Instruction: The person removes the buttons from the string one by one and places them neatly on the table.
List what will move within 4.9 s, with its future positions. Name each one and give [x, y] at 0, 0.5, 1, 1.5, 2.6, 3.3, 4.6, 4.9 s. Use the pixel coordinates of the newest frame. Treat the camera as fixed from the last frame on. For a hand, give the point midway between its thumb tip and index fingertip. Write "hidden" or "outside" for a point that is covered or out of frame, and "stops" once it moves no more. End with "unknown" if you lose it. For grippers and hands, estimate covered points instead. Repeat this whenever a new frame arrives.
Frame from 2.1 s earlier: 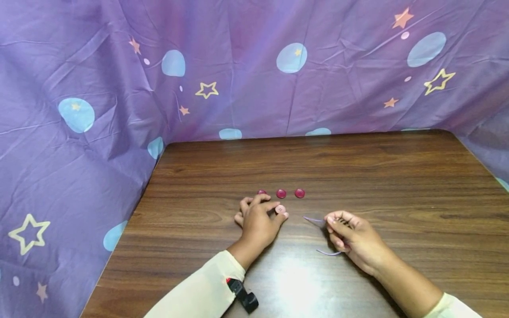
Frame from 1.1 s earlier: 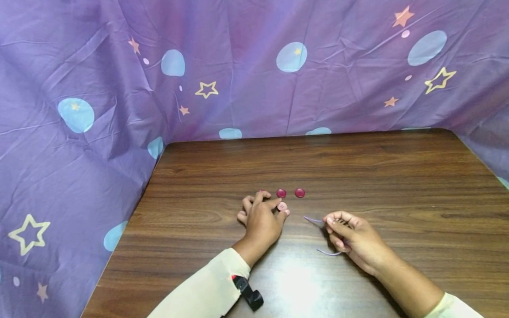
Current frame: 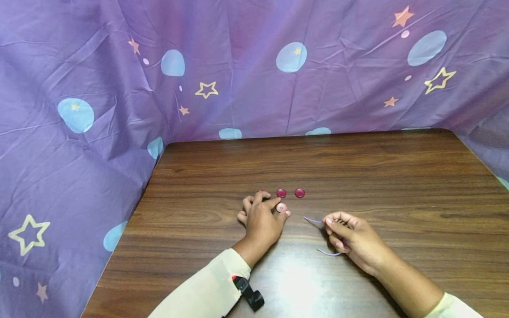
light pink button: hidden hidden hidden hidden hidden [328, 220] [316, 223] [313, 228]
left hand: [293, 205] [292, 205] [293, 205] [293, 206] [292, 212] [296, 216] [305, 223] [308, 226]

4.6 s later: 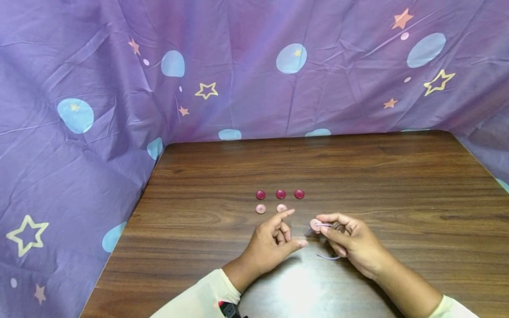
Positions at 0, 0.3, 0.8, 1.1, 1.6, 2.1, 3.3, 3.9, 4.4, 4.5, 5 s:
light pink button: [316, 224] [313, 229] [309, 232] [307, 234] [305, 235] [303, 238] [302, 235] [301, 233] stops
purple string: [331, 226] [329, 229] [325, 232] [323, 234] [322, 236] [321, 238] [320, 236] [320, 234] [321, 230] [322, 229] [327, 225]
left hand: [305, 224] [308, 227] [310, 231] [311, 233] [313, 236] [313, 237] [311, 234] [309, 232] stops
right hand: [324, 223] [320, 228] [317, 232] [316, 234] [315, 235] [315, 238] [317, 236] [319, 234] [323, 231] [324, 230] [329, 225]

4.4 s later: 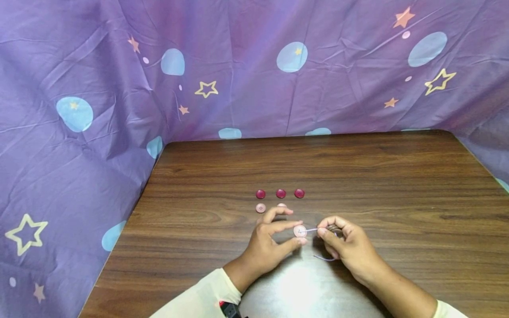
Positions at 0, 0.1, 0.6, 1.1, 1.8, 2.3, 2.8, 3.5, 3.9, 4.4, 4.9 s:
light pink button: [300, 231] [300, 231] [299, 230] [298, 229] [297, 227] [295, 225] [295, 220] [296, 216] [298, 211] stops
purple string: [321, 230] [322, 229] [327, 225] [331, 219] stops
left hand: [309, 230] [309, 230] [309, 230] [308, 229] [306, 226] [305, 224] [304, 219] [305, 215] [306, 210] [308, 207] [310, 207]
right hand: [323, 230] [324, 229] [329, 225] [336, 220] [339, 217] stops

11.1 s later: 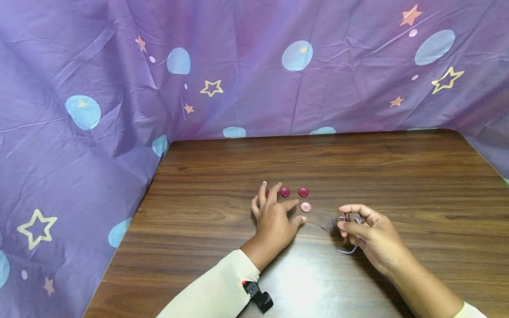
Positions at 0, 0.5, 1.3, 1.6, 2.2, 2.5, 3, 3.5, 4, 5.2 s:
translucent grey button: hidden [328, 226] [322, 232] [315, 233] [299, 227] [292, 217] [285, 216] [282, 217] stops
purple string: [341, 218] [342, 220] [335, 226] [327, 226] [308, 223] [302, 215] [296, 215] [293, 217] [292, 219] [295, 215]
left hand: [308, 208] [299, 209] [290, 211] [287, 211] [286, 212] [290, 217] stops
right hand: [343, 217] [338, 219] [329, 224] [325, 226] [307, 221] [300, 215] [295, 216] [292, 219] [292, 220] [295, 217]

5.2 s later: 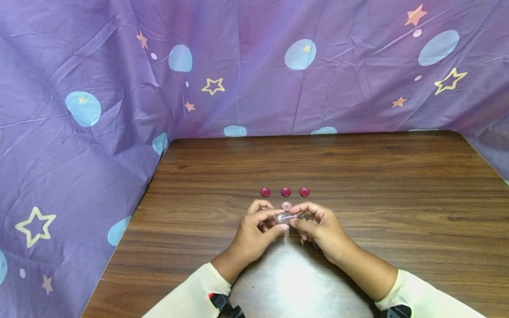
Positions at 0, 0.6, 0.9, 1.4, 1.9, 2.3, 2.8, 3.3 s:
translucent grey button: [281, 217] [281, 218] [281, 218] [280, 219] [278, 219] [276, 219] [273, 219] [270, 219]
purple string: [297, 216] [301, 217] [301, 217] [303, 217] [306, 216] [311, 218] [328, 217] [330, 209]
left hand: [292, 219] [292, 219] [292, 219] [291, 219] [290, 219] [287, 219] [283, 219] [279, 218]
right hand: [297, 217] [297, 218] [297, 218] [299, 218] [304, 217] [309, 219] [323, 216] [335, 205]

